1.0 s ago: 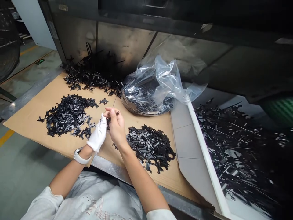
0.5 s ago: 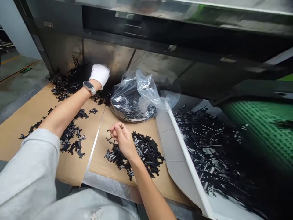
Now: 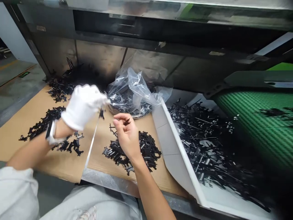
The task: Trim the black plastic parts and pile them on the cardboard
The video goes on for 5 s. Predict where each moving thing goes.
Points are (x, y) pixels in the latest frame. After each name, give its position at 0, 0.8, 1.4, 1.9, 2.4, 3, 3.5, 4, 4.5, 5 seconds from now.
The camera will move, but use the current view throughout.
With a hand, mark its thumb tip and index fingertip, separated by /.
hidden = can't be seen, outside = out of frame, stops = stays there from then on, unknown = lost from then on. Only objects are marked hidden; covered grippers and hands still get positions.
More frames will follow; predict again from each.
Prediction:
black plastic sprue with parts: (102, 110) (82, 137) (74, 142) (73, 136) (72, 140) (98, 131) (99, 129) (112, 127) hidden hidden
black plastic sprue with parts: hidden hidden hidden hidden hidden hidden hidden hidden (100, 119) (93, 132)
left hand: (105, 106)/(103, 106) (70, 121)/(74, 131) (66, 121)/(71, 120) (57, 123)/(68, 127) (63, 120)/(70, 129) (81, 122)/(85, 116) (87, 121)/(93, 114) (81, 48)/(79, 54) (99, 109)/(100, 106) (84, 122)/(86, 130)
right hand: (113, 120)/(113, 120) (87, 134)/(89, 140) (81, 138)/(80, 143) (75, 137)/(74, 141) (75, 133)/(76, 137) (104, 121)/(106, 127) (107, 117)/(106, 119) (119, 118)/(117, 121) (102, 125)/(100, 120) (90, 137)/(87, 140)

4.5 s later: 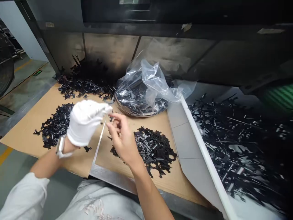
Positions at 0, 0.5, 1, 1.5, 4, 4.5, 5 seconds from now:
black plastic sprue with parts: (109, 117) (101, 131) (82, 131) (86, 130) (81, 140) (105, 139) outside
left hand: (107, 106)/(108, 103) (92, 120)/(94, 128) (75, 118)/(76, 126) (72, 121)/(73, 116) unknown
right hand: (111, 124)/(108, 118) (98, 136)/(95, 138) (86, 127)/(88, 131) (87, 121)/(90, 124) (82, 137)/(75, 135) (114, 126)/(109, 130) outside

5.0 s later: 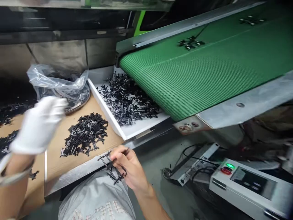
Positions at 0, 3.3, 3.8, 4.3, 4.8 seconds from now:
bunch of black plastic sprues with parts: hidden hidden hidden (8, 120) (28, 162)
left hand: (84, 98)/(84, 94) outside unknown

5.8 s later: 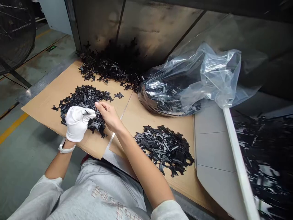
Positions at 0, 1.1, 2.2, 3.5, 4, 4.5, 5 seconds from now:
bunch of black plastic sprues with parts: (93, 114) (88, 111) (92, 112) (94, 113) (95, 112) (91, 110) (88, 115)
left hand: (93, 111)/(93, 112) (93, 110)/(91, 110) (95, 110)/(96, 109) (89, 112)/(96, 115) (88, 109)/(96, 107) (85, 108)/(93, 107) (83, 112)/(90, 118)
right hand: (95, 102)/(96, 110) (97, 91)/(93, 97) (92, 92)/(98, 98) (91, 90)/(89, 94) (88, 98)/(87, 94) (87, 98)/(89, 100) (93, 89)/(93, 93)

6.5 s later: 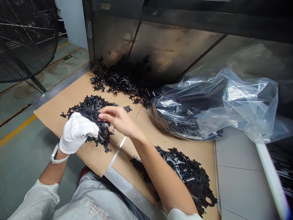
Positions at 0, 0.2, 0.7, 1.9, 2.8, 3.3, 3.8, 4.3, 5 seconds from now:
bunch of black plastic sprues with parts: (96, 128) (93, 131) (95, 138) (84, 114) (86, 116) (82, 110) (78, 109) (71, 107) (83, 112)
left hand: (91, 127)/(96, 135) (88, 132)/(91, 140) (96, 135)/(95, 144) (84, 110)/(86, 111) (87, 113)/(89, 112) (84, 109)/(85, 109) (78, 106)/(80, 106) (69, 100)/(71, 102) (78, 104)/(77, 105)
right hand: (99, 116)/(98, 119) (103, 117)/(104, 119) (101, 105)/(99, 114) (107, 108)/(105, 106) (97, 120)/(92, 120) (103, 106)/(100, 107) (95, 113)/(94, 114) (96, 113)/(93, 109) (93, 112)/(95, 99)

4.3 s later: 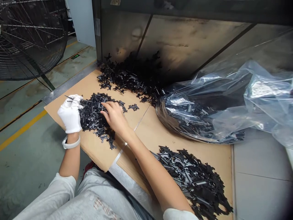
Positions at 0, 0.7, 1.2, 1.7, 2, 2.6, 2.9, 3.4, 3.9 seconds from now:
bunch of black plastic sprues with parts: (79, 103) (90, 108) (94, 108) (93, 110) (89, 108) (91, 100) (92, 97) (88, 95) (93, 98)
left hand: (77, 97)/(79, 98) (86, 100)/(84, 102) (93, 102)/(97, 103) (87, 102)/(92, 104) (79, 101)/(87, 107) (87, 94)/(90, 95) (90, 93)/(90, 94) (79, 89)/(85, 91) (88, 92)/(90, 98)
right hand: (102, 110)/(100, 106) (99, 109)/(102, 96) (103, 109)/(102, 103) (99, 112)/(102, 107) (99, 112)/(99, 107) (93, 102)/(98, 104) (93, 100)/(95, 95) (94, 99)/(97, 94) (97, 96)/(103, 100)

